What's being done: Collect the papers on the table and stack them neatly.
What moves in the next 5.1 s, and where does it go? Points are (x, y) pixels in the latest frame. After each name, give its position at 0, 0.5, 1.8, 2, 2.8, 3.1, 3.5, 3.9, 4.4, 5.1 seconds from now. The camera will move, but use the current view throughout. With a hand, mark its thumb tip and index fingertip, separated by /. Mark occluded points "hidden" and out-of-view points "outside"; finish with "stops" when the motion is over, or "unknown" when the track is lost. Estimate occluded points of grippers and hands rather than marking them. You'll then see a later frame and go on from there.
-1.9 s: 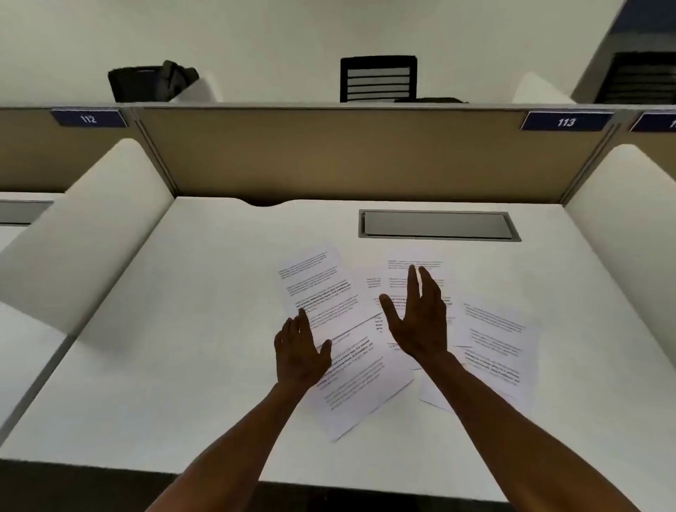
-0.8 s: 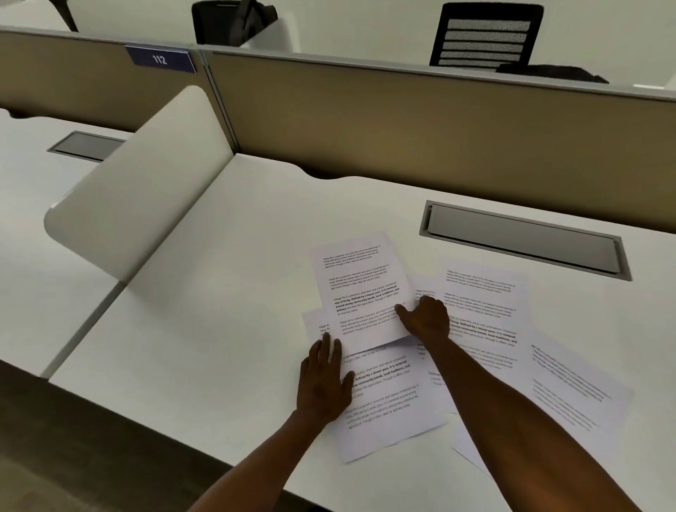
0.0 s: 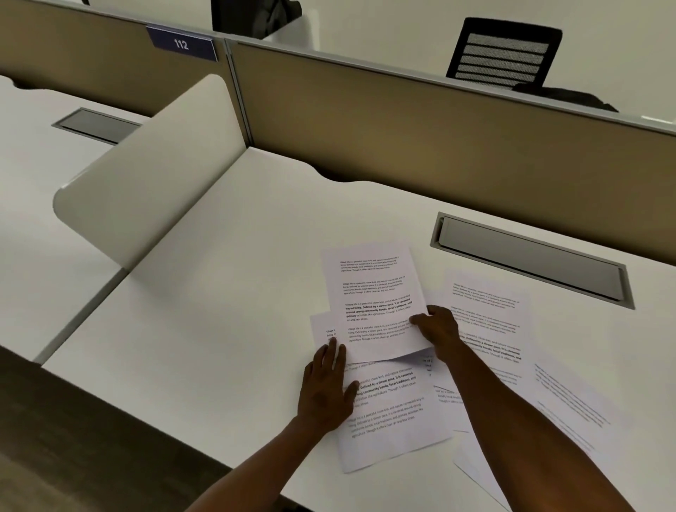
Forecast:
printed paper sheet (top of stack): (378, 301) (381, 334) (369, 306) (369, 306) (389, 357) (377, 382) (373, 386) (373, 385) (394, 351) (487, 353)
left hand: (356, 380)/(339, 342) (340, 382)/(322, 349) (358, 375)/(339, 343) (357, 377)/(339, 343) (342, 379)/(323, 351) (345, 378)/(322, 350) (346, 393)/(323, 355) (346, 391)/(322, 354) (366, 347)/(349, 328) (457, 360)/(447, 323)
right hand: (410, 318)/(416, 313) (423, 353)/(429, 336) (400, 318)/(421, 307) (398, 312)/(419, 304) (427, 380)/(431, 353) (419, 407)/(434, 382) (409, 411)/(428, 385) (411, 402)/(415, 385) (431, 394)/(444, 361) (521, 385)/(542, 370)

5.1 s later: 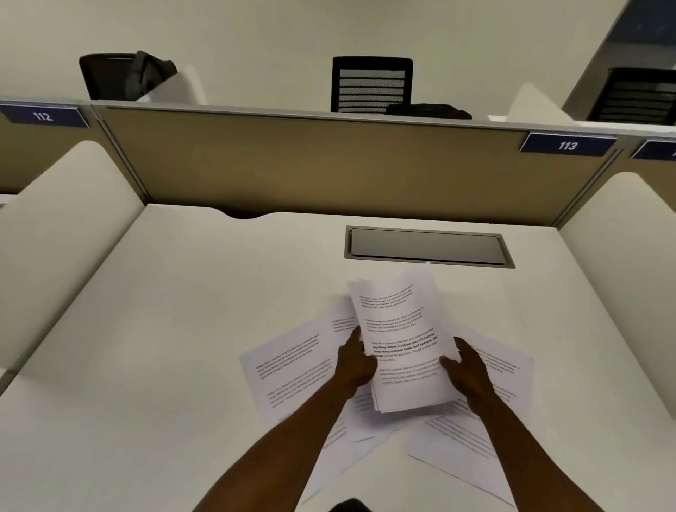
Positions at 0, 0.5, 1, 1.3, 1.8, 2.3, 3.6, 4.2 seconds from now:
printed paper sheet (top of stack): (401, 340) (398, 339) (396, 337) (399, 334) (402, 329) (407, 332) (350, 355) (332, 378)
printed paper sheet: (346, 322) (346, 322) (346, 322) (366, 396) (372, 367) (364, 360) (355, 453) (348, 474)
left hand: (381, 354)/(367, 323) (379, 355)/(354, 332) (368, 337)/(359, 327) (367, 322)/(365, 319) (379, 324)/(324, 305) (380, 328)/(364, 319) (325, 353)/(318, 340) (295, 398)/(265, 377)
right hand: (440, 359)/(454, 340) (429, 350)/(449, 335) (426, 358)/(445, 336) (425, 359)/(442, 338) (426, 356)/(440, 337) (433, 356)/(443, 341) (378, 347)/(383, 319) (357, 373)/(358, 348)

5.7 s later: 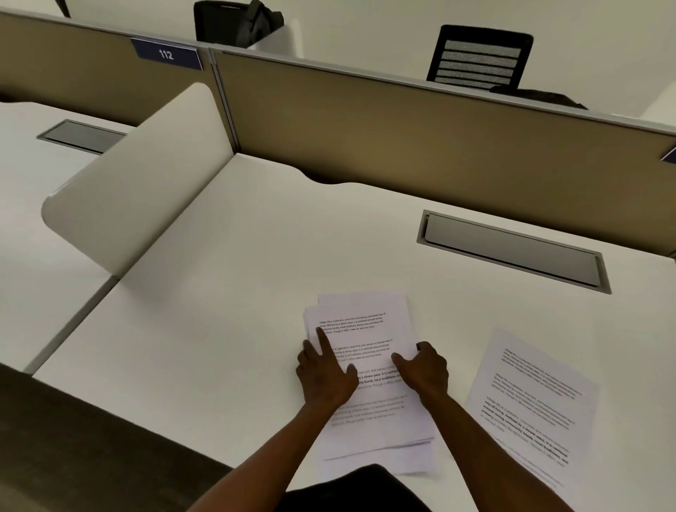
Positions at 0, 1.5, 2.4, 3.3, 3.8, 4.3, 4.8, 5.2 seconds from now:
printed paper sheet (top of stack): (365, 372) (387, 353) (455, 371) (520, 407) (541, 417) stops
left hand: (352, 363)/(316, 328) (365, 365)/(335, 329) (426, 369)/(401, 336) (491, 422)/(469, 377) (514, 414)/(481, 369) (507, 394)/(471, 361) (505, 418)/(482, 374) (501, 424)/(487, 379)
right hand: (392, 354)/(418, 347) (420, 358)/(434, 336) (484, 379)/(507, 357) (556, 423)/(585, 423) (573, 434)/(602, 434) (577, 418)/(587, 427) (582, 412)/(584, 427) (587, 427)/(621, 416)

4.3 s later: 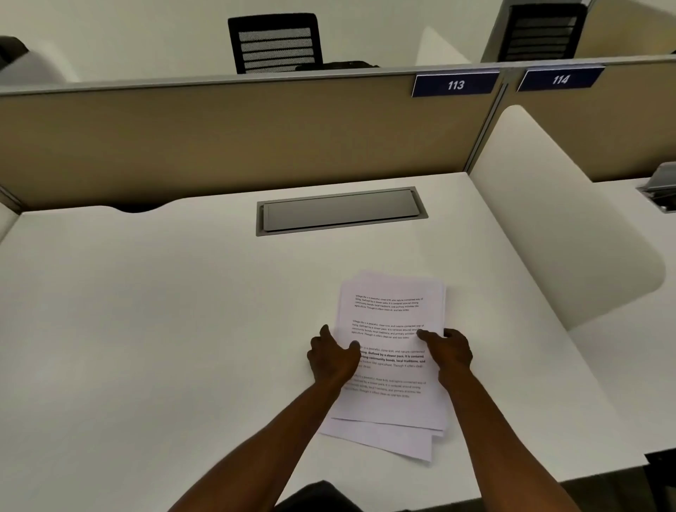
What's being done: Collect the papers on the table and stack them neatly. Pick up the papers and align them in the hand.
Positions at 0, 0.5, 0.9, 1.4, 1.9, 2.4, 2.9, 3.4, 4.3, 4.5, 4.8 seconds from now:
printed paper sheet (top of stack): (390, 347) (389, 350) (387, 349) (374, 350) (359, 347) (379, 333) (347, 299) (343, 299) (329, 314) (328, 310) (330, 306)
left hand: (356, 341)/(325, 326) (362, 363)/(337, 333) (361, 370)/(342, 336) (360, 370)/(346, 339) (361, 375)/(347, 339) (344, 322)/(303, 297) (299, 298)/(301, 274) (290, 310)/(292, 288) (286, 328)/(269, 296) (291, 322)/(277, 294) (284, 313)/(282, 295)
right hand: (416, 333)/(429, 336) (415, 326)/(425, 338) (419, 338)/(440, 315) (415, 368)/(410, 315) (379, 372)/(380, 320) (414, 333)/(414, 314) (389, 304)/(392, 279) (385, 307)/(388, 287) (360, 319)/(376, 291) (353, 320)/(368, 292) (355, 321)/(362, 302)

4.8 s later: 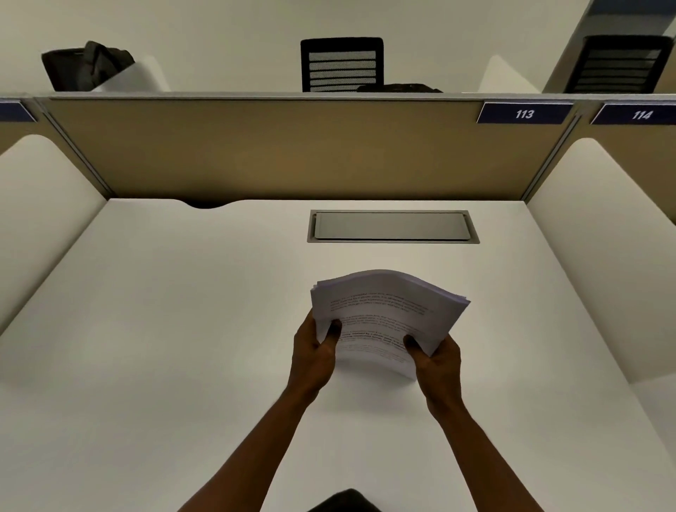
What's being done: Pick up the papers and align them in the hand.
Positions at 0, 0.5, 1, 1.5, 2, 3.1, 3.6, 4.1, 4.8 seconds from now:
printed paper sheet (top of stack): (380, 319) (371, 323) (354, 317) (299, 311) (275, 348) (282, 341) (286, 325) (277, 309) (253, 303)
left hand: (336, 319)/(335, 301) (329, 327)/(326, 308) (311, 333)/(309, 317) (247, 280)/(257, 275) (206, 322)/(216, 325) (222, 349)/(223, 343) (206, 312)/(180, 271) (225, 280)/(236, 275) (200, 294)/(199, 284)
right hand: (403, 337)/(413, 320) (395, 343)/(403, 329) (386, 327)/(392, 315) (325, 292)/(320, 282) (327, 341)/(329, 317) (330, 356)/(332, 345) (333, 304)/(330, 314) (284, 282)/(289, 282) (305, 304)/(299, 288)

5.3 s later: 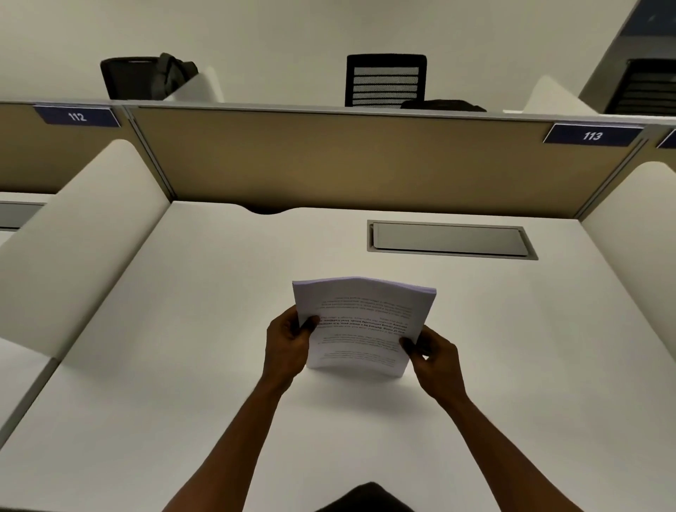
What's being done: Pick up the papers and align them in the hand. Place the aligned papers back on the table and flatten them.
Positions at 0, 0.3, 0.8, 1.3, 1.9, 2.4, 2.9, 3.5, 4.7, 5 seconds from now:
printed paper sheet (top of stack): (361, 325) (359, 324) (390, 318) (388, 311) (367, 317) (355, 335) (355, 337) (362, 322) (339, 324) (335, 272)
left hand: (315, 319)/(320, 309) (316, 318)/(320, 307) (340, 276)/(316, 213) (336, 279)/(341, 253) (300, 292)/(306, 287) (297, 333)/(300, 324) (298, 335)/(300, 326) (314, 303)/(305, 270) (294, 300)/(301, 302) (291, 250)/(286, 249)
right hand: (404, 339)/(400, 324) (403, 338)/(399, 323) (407, 289)/(400, 289) (410, 278)/(404, 284) (421, 323)/(420, 305) (403, 352)/(409, 340) (404, 351)/(411, 341) (400, 302)/(400, 300) (391, 297)/(378, 295) (381, 250)/(372, 248)

